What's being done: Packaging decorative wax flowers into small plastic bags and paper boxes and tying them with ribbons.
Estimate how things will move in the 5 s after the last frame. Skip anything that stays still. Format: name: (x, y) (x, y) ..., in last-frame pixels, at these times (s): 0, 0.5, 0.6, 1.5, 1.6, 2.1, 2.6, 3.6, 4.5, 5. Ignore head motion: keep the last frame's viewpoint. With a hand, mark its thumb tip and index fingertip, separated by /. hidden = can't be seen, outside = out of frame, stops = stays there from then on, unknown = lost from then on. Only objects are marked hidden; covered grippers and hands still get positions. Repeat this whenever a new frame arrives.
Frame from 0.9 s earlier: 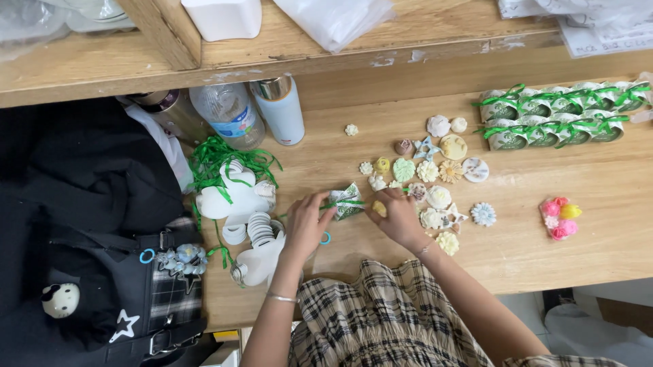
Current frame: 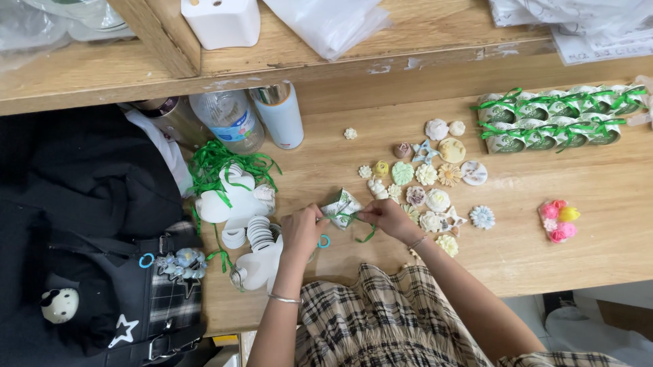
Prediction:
green satin ribbon: (355, 218) (354, 221) (350, 216) (343, 211) (345, 209) (335, 208) (338, 208) (337, 207) (342, 205) (337, 209)
left hand: (331, 219)/(320, 216) (360, 234)/(356, 233) (355, 230)/(349, 231) (331, 223)/(337, 225) (336, 224)/(342, 226) (334, 218)/(331, 216) (338, 215)/(334, 210) (339, 215)/(331, 199) (343, 212)/(338, 212) (337, 211)/(332, 211)
right hand: (361, 216)/(365, 215) (358, 221)/(358, 216) (356, 220)/(356, 215) (357, 212)/(355, 213) (356, 210)/(353, 212) (346, 204)/(335, 202) (344, 206)/(338, 203) (344, 209)/(339, 194) (346, 215)/(341, 202) (341, 206)/(340, 204)

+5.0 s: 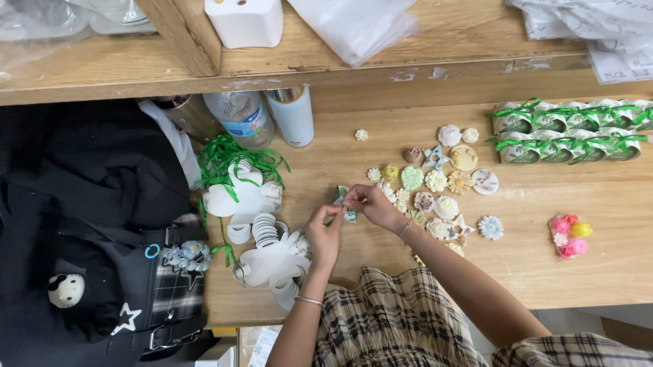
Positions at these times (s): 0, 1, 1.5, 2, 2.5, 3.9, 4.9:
green and white paper gift box: (345, 204) (344, 203) (343, 203) (341, 201) (342, 200) (341, 205) (400, 211)
green satin ribbon: (343, 208) (342, 210) (347, 205) (352, 210) (347, 208) (342, 209) (389, 194)
left hand: (342, 210)/(338, 209) (349, 215)/(346, 209) (347, 220)/(346, 208) (347, 226)/(349, 212) (351, 214)/(344, 213) (334, 222)/(328, 230) (329, 310)/(329, 305)
right hand: (346, 205)/(346, 202) (349, 203)/(347, 200) (353, 200)/(351, 197) (350, 202)/(353, 197) (353, 205)/(354, 196) (363, 190)/(363, 185) (411, 194)/(409, 191)

